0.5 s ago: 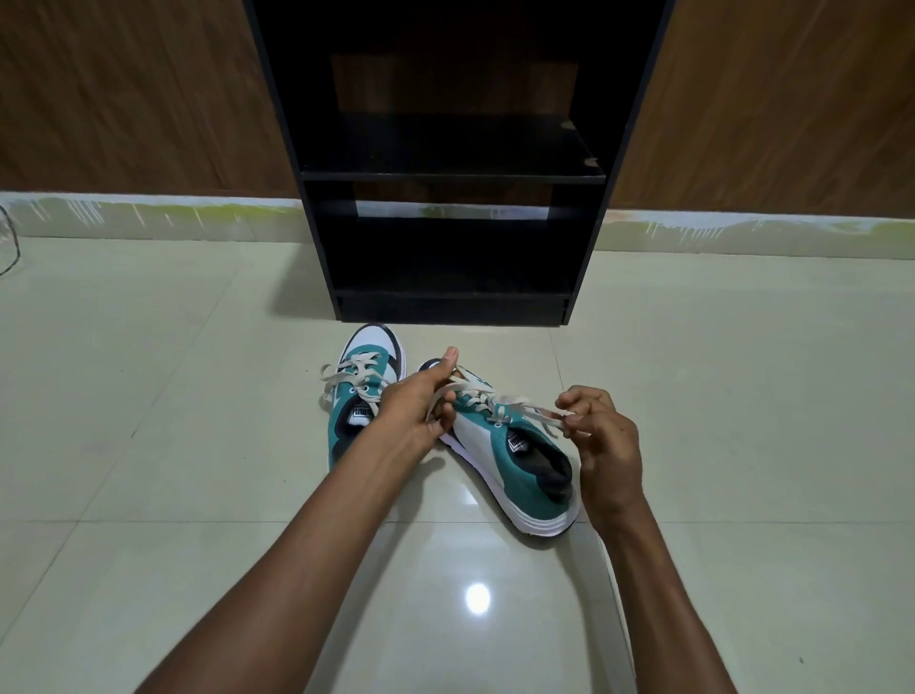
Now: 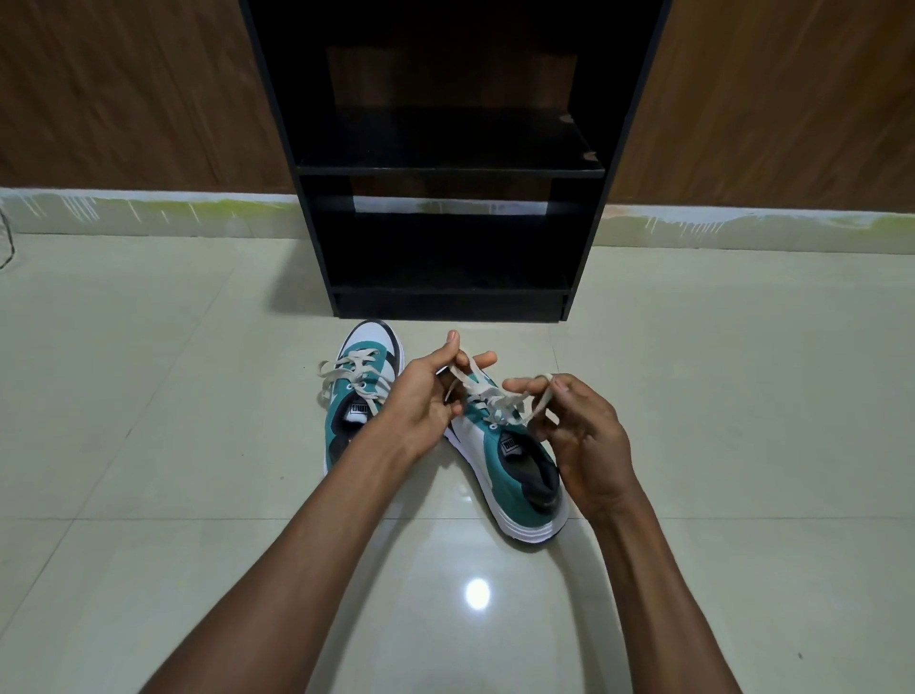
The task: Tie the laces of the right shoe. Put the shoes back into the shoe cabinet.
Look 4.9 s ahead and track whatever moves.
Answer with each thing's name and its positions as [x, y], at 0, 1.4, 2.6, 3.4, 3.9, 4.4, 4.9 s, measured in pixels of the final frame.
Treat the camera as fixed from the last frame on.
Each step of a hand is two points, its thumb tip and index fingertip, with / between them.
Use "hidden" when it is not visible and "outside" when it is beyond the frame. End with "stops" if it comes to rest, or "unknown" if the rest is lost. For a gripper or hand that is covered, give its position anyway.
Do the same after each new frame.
teal and white right sneaker: [508, 451] [469, 432] [479, 431] [474, 434] [441, 400] [446, 340] outside
teal and white left sneaker: [360, 389] [360, 389] [360, 389] [365, 404] [369, 401] [366, 343] outside
left hand: [460, 336]/[461, 364] [444, 311]/[446, 333] [448, 314]/[428, 322] [389, 474]/[343, 412] [397, 480]/[394, 438] [396, 446]/[397, 416] outside
right hand: [551, 383]/[530, 397] [488, 423]/[487, 458] [495, 427]/[510, 460] [459, 509]/[470, 474] [425, 445]/[424, 440] [447, 435]/[440, 436] outside

